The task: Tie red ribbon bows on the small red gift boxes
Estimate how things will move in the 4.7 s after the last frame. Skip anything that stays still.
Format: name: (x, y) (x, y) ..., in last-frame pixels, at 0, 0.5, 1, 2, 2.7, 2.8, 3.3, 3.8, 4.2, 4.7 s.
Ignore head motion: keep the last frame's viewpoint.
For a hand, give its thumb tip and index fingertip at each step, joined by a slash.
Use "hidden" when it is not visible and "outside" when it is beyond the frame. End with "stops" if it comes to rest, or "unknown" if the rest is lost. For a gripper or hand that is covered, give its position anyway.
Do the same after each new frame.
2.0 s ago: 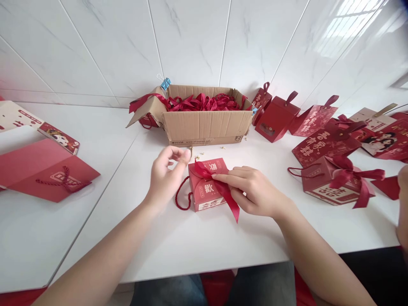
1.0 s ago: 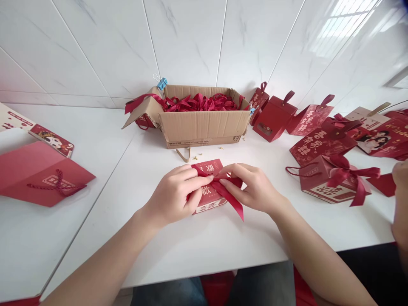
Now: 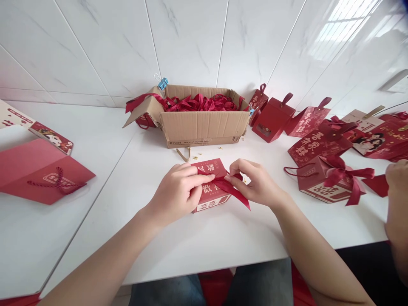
small red gift box: (210, 185) (211, 186) (210, 186) (210, 186) (213, 187) (214, 186) (218, 184) stops
left hand: (198, 179)/(214, 179) (204, 174)/(212, 169) (210, 178)/(212, 177) (202, 176)/(197, 181) (207, 180)/(208, 180) (207, 179)/(207, 183) (211, 182)/(212, 184) (211, 183)/(205, 195) (214, 188)/(205, 201) (212, 189)/(201, 197)
right hand: (229, 178)/(235, 180) (232, 175)/(231, 169) (235, 176)/(231, 168) (236, 182)/(217, 176) (226, 182)/(210, 172) (227, 181)/(211, 172) (236, 175)/(217, 171) (234, 178)/(214, 171) stops

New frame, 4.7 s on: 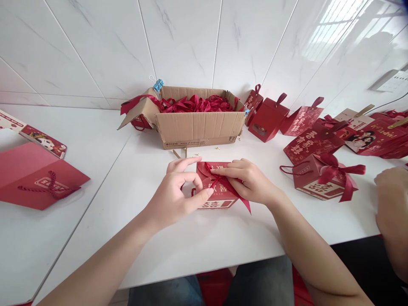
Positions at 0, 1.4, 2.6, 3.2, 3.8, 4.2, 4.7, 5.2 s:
small red gift box: (216, 185) (207, 188) (206, 189) (208, 191) (210, 190) (211, 190) stops
red satin ribbon: (214, 176) (210, 179) (207, 182) (209, 182) (213, 181) (215, 181) stops
left hand: (209, 189)/(198, 198) (204, 170)/(195, 177) (205, 174)/(199, 174) (202, 173)/(198, 174) (205, 173)/(198, 176) (208, 185)/(201, 186) (206, 191)/(219, 180) (207, 189)/(217, 166)
right hand: (230, 175)/(211, 172) (239, 181)/(222, 169) (208, 189)/(202, 192) (225, 187)/(218, 168) (230, 182)/(227, 182) (227, 175)/(229, 176) stops

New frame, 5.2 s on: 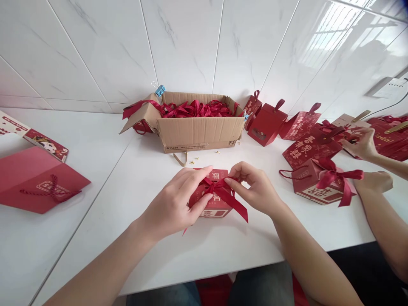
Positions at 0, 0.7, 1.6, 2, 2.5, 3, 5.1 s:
small red gift box: (214, 194) (214, 194) (213, 194) (213, 194) (212, 193) (210, 194) (274, 155)
red satin ribbon: (217, 185) (217, 185) (216, 188) (215, 187) (210, 185) (208, 186) (287, 149)
left hand: (207, 193)/(217, 171) (209, 195)/(216, 169) (207, 193)/(208, 165) (207, 191)/(208, 170) (201, 182)/(208, 181) (198, 181)/(205, 181) (180, 161)/(176, 154)
right hand: (227, 180)/(232, 181) (227, 181)/(231, 183) (232, 183)/(235, 183) (231, 181)/(233, 182) (232, 187)/(216, 188) (227, 195)/(207, 188) (266, 158)/(309, 143)

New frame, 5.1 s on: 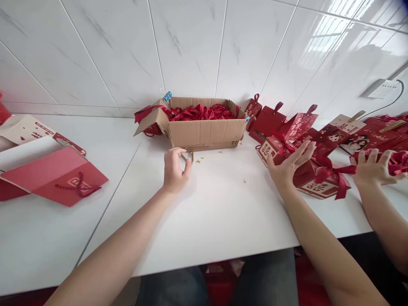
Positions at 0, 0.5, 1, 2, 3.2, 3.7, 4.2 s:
small red gift box: (59, 175) (50, 172) (44, 169) (211, 182) (207, 185) (208, 183) (203, 181)
right hand: (267, 156)/(305, 141) (256, 162)/(271, 145) (258, 162)/(271, 144) (222, 176)/(221, 154) (169, 105)/(166, 99) unknown

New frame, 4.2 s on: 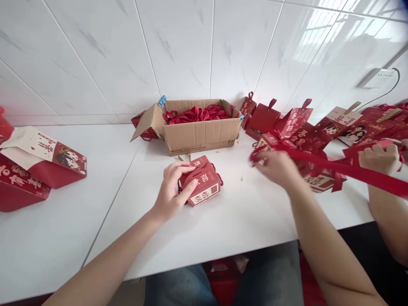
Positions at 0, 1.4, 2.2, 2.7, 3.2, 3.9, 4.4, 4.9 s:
red satin ribbon: hidden (243, 165) (239, 174) (240, 174) (236, 178) (233, 191) (235, 191) (230, 186)
left hand: (196, 181)/(197, 171) (197, 186)/(194, 172) (203, 193)/(188, 169) (202, 192)/(187, 168) (201, 191)/(186, 167) (187, 181)/(181, 169) stops

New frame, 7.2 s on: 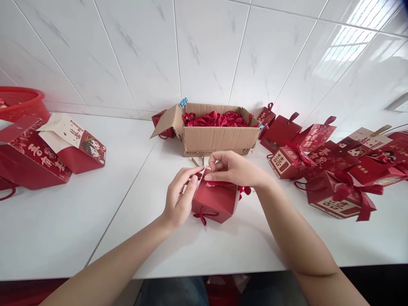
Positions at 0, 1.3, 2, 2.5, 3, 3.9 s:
red satin ribbon: (220, 183) (220, 179) (174, 172) (215, 184) (210, 187) (210, 191)
left hand: (196, 177)/(206, 169) (192, 165)/(192, 172) (126, 137)/(129, 139) (202, 188)/(208, 172) (218, 202)/(212, 181) (214, 197)/(210, 187)
right hand: (204, 179)/(215, 173) (210, 165)/(215, 165) (225, 200)/(214, 178) (229, 194)/(229, 190) (219, 192)/(223, 188) (234, 191)/(242, 194)

